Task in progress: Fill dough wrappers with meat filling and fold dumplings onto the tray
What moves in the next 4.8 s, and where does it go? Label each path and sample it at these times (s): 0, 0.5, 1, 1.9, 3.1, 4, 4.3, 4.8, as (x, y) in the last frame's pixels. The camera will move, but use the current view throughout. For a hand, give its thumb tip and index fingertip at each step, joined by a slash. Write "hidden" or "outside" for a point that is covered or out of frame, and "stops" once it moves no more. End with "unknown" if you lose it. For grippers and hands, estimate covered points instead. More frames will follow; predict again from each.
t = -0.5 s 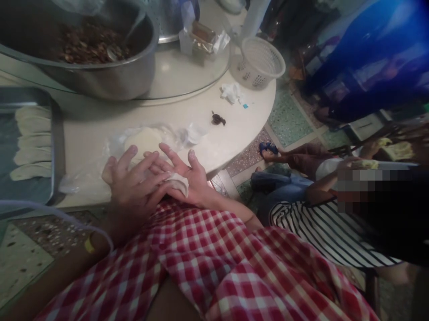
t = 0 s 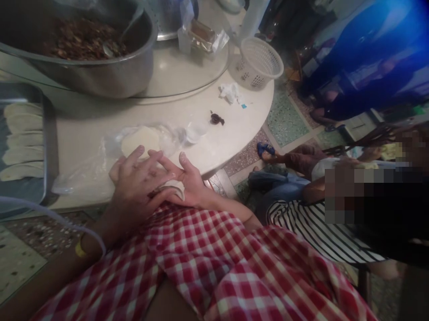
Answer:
folded white dumpling: (174, 188) (173, 189) (175, 189) (179, 185) (177, 183) (179, 186) (182, 186) (188, 184)
left hand: (172, 187)/(172, 177) (171, 189)/(173, 178) (175, 192)/(176, 179) (160, 189)/(159, 188) (159, 183)/(165, 180) (171, 185)/(180, 177) (180, 187)/(185, 179) (170, 185)/(190, 180)

